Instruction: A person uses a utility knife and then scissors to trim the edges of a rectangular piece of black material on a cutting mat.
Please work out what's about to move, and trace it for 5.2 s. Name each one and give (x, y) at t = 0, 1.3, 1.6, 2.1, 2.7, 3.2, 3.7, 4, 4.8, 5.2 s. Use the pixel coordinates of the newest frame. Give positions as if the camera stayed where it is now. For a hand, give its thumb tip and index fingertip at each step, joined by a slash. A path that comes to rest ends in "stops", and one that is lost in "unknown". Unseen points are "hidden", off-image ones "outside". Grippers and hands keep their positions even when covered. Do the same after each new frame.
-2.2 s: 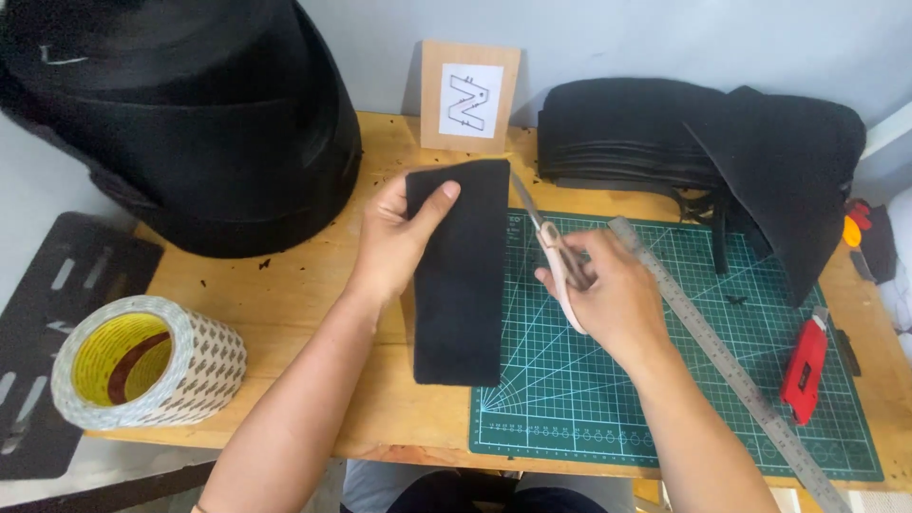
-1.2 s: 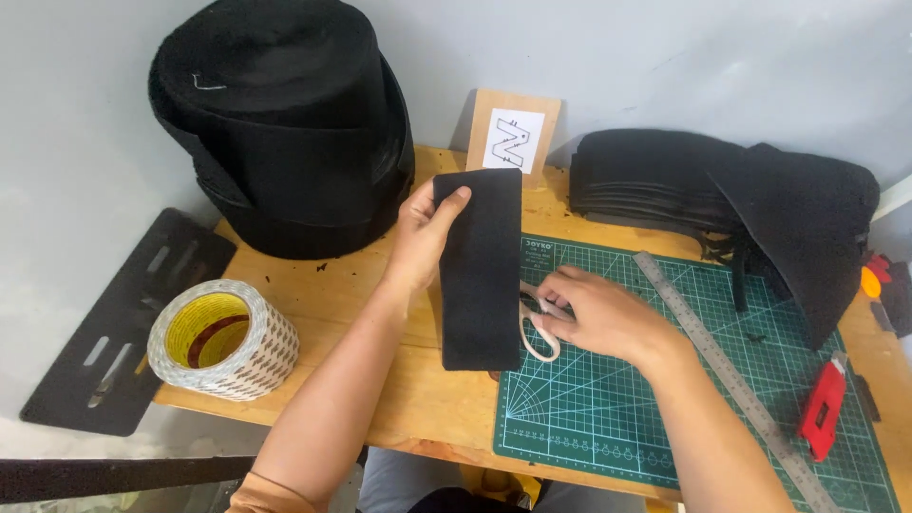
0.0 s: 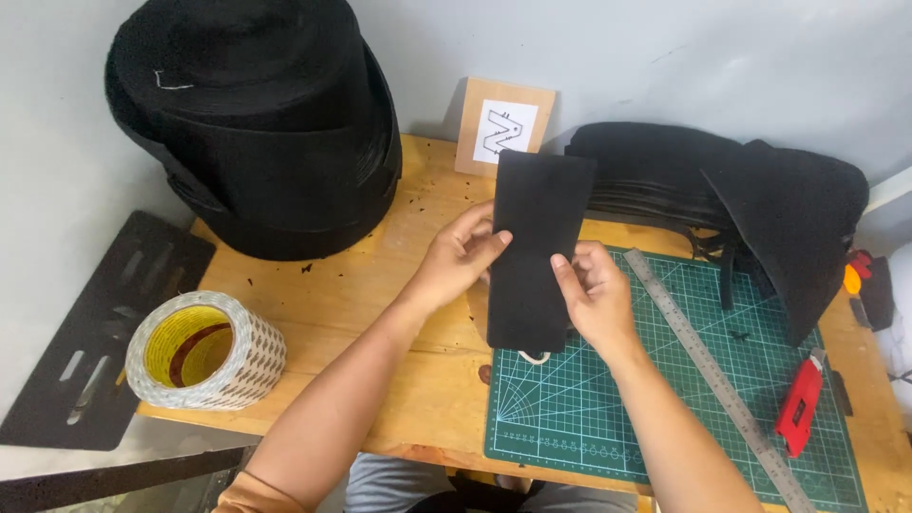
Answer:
rectangular piece of black material: (534, 251) (477, 300) (483, 301) (473, 313) (475, 302) (464, 310) stops
pale pink-handled scissors: (533, 355) (518, 297) (549, 275) (557, 236) (539, 262) (532, 267) stops
left hand: (508, 237)/(508, 198) (503, 224)/(490, 217) (515, 228)/(498, 228) (511, 239)/(499, 246) (505, 236)/(491, 248) (502, 238)/(498, 243) (509, 241)/(501, 249) stops
right hand: (555, 261)/(555, 255) (534, 323)/(534, 297) (570, 295)/(558, 270) (555, 296)/(544, 277) (549, 318)/(533, 283) (545, 320)/(527, 291) (543, 322)/(525, 293) (539, 323)/(523, 291) (533, 316)/(521, 280) (534, 315)/(523, 280)

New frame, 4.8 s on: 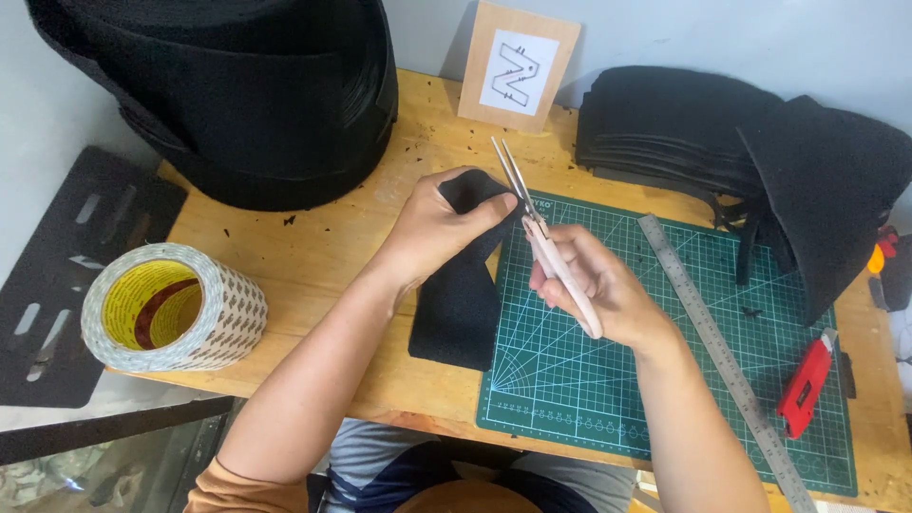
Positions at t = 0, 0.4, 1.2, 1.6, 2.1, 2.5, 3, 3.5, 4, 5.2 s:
right hand: (539, 286)/(527, 245) (539, 284)/(530, 245) (536, 289)/(529, 247) (533, 281)/(531, 245) (552, 276)/(534, 247) (538, 287)/(543, 228) (536, 287)/(550, 221) (540, 288)/(546, 225) (543, 294)/(533, 247) (537, 289)/(528, 252)

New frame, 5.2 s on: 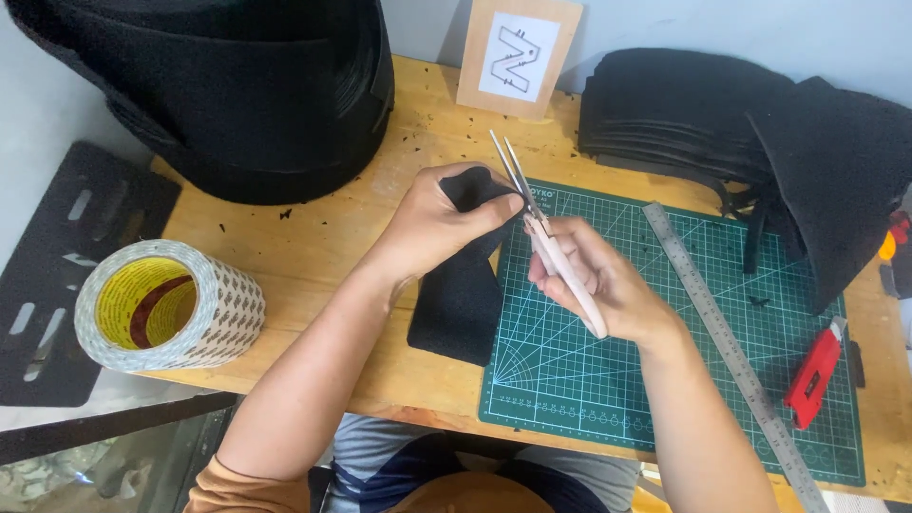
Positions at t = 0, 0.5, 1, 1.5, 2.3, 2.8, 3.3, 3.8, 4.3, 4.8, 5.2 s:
rectangular piece of black material: (460, 276) (461, 277) (484, 259) (488, 260) (488, 260) (488, 260) (488, 259) (506, 275) (476, 270) (463, 269) (473, 267)
pale pink-handled scissors: (539, 227) (537, 224) (553, 210) (543, 212) (542, 210) (545, 205) (570, 195) (624, 174) (583, 181) (573, 188) (559, 201)
left hand: (519, 205)/(520, 201) (520, 203)/(521, 197) (523, 181)/(517, 176) (521, 178)/(515, 180) (522, 178)/(514, 180) (521, 179)/(515, 182) (526, 184)/(518, 174) (530, 192)/(531, 188) (503, 175)/(515, 170) (507, 189)/(510, 183) (509, 178)/(520, 181)
right hand: (538, 282)/(528, 243) (544, 278)/(533, 245) (553, 266)/(535, 231) (540, 269)/(531, 233) (533, 265)/(532, 226) (533, 261)/(531, 230) (547, 245)/(553, 204) (569, 226)/(606, 194) (546, 232)/(570, 201) (541, 239)/(561, 203) (540, 255)/(549, 216)

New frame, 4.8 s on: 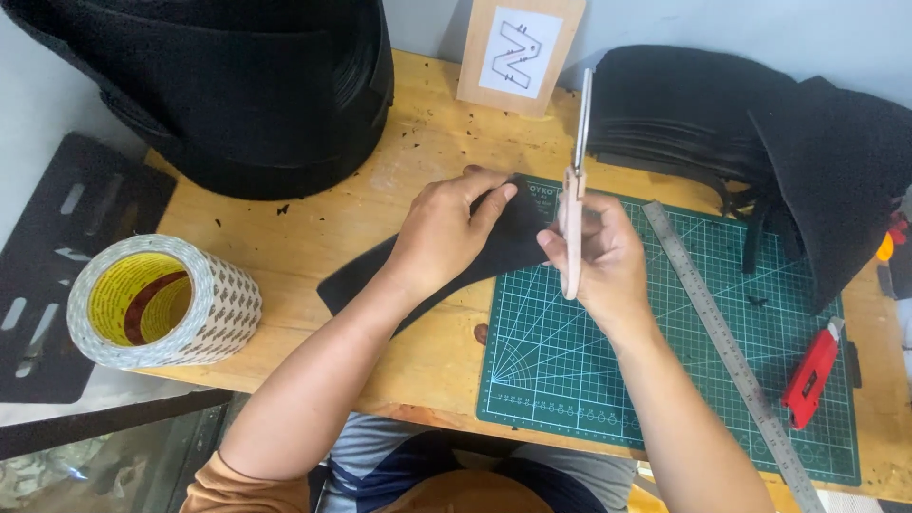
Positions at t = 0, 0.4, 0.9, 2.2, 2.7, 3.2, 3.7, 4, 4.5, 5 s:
pale pink-handled scissors: (574, 185) (560, 198) (570, 216) (548, 227) (548, 228) (546, 225) (565, 209) (565, 210) (576, 203) (571, 202)
left hand: (508, 186)/(511, 180) (511, 175)/(522, 177) (514, 186)/(530, 187) (522, 204)/(535, 208) (521, 205)/(535, 205) (520, 201)/(535, 204) (519, 196)/(533, 202) (520, 193)/(532, 200) (529, 196)/(542, 203) (521, 188)/(533, 196)
right hand: (541, 237)/(562, 201) (541, 253)/(550, 214) (560, 269)/(558, 217) (549, 283)/(543, 241) (547, 285)/(542, 240) (548, 279)/(543, 237) (560, 262)/(548, 236) (560, 263)/(551, 235) (548, 260)/(563, 215) (558, 259)/(558, 222)

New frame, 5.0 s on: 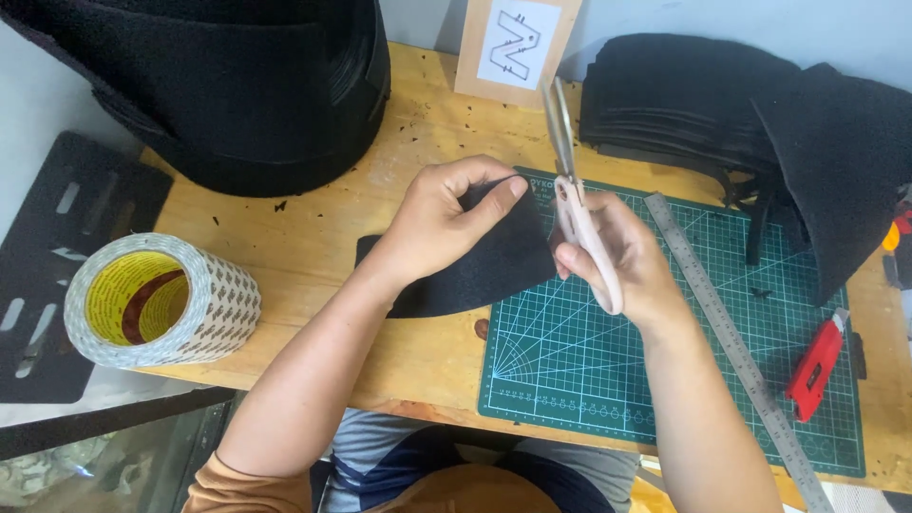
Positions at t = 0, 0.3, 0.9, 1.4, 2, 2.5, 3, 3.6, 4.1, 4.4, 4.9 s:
rectangular piece of black material: (467, 271) (464, 273) (465, 273) (466, 273) (465, 274) (466, 275) (490, 247) (493, 256) (480, 243) (469, 236) (466, 239)
pale pink-handled scissors: (570, 195) (558, 213) (553, 219) (553, 220) (551, 220) (566, 198) (599, 169) (568, 183) (557, 194) (555, 211) (548, 218)
left hand: (519, 181)/(532, 189) (521, 183)/(535, 191) (521, 188)/(538, 194) (523, 192)/(538, 196) (523, 192)/(537, 198) (523, 195)/(538, 201) (519, 200)/(521, 195) (528, 202)/(529, 200) (523, 191)/(522, 185) (508, 182)/(516, 176) (511, 181)/(522, 188)
right hand: (557, 253)/(557, 215) (554, 264)/(549, 228) (552, 271)/(547, 228) (552, 273)/(547, 231) (550, 275)/(547, 231) (550, 250)/(555, 207) (556, 225)/(582, 181) (534, 237)/(553, 204) (547, 249)/(548, 219) (553, 262)/(547, 233) (545, 265)/(538, 234)

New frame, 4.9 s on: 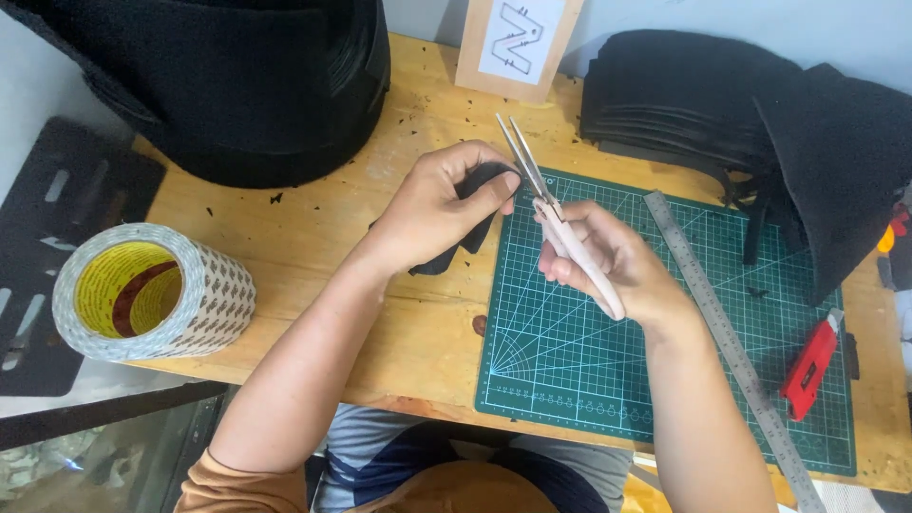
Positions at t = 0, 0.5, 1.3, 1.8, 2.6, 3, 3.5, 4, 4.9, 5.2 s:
rectangular piece of black material: (467, 234) (469, 236) (467, 239) (467, 239) (475, 245) (517, 221) (515, 188) (513, 242) (504, 272) (480, 282)
pale pink-handled scissors: (550, 214) (549, 218) (545, 218) (544, 216) (598, 167) (654, 149) (627, 159) (654, 152) (555, 190) (554, 195)
left hand: (514, 175)/(525, 183) (517, 181)/(526, 189) (513, 188)/(521, 196) (513, 188)/(519, 195) (521, 185)/(527, 184) (515, 203)/(514, 182) (443, 110)/(435, 101) (501, 161)/(500, 156) (515, 159)/(518, 159) (511, 164)/(515, 164)
right hand: (546, 261)/(540, 230) (547, 268)/(542, 230) (548, 270)/(543, 231) (547, 268)/(544, 232) (562, 224)/(573, 184) (592, 201)/(640, 165) (591, 212)/(621, 173) (599, 202)/(631, 159) (528, 241)/(546, 202) (537, 253)/(541, 211)

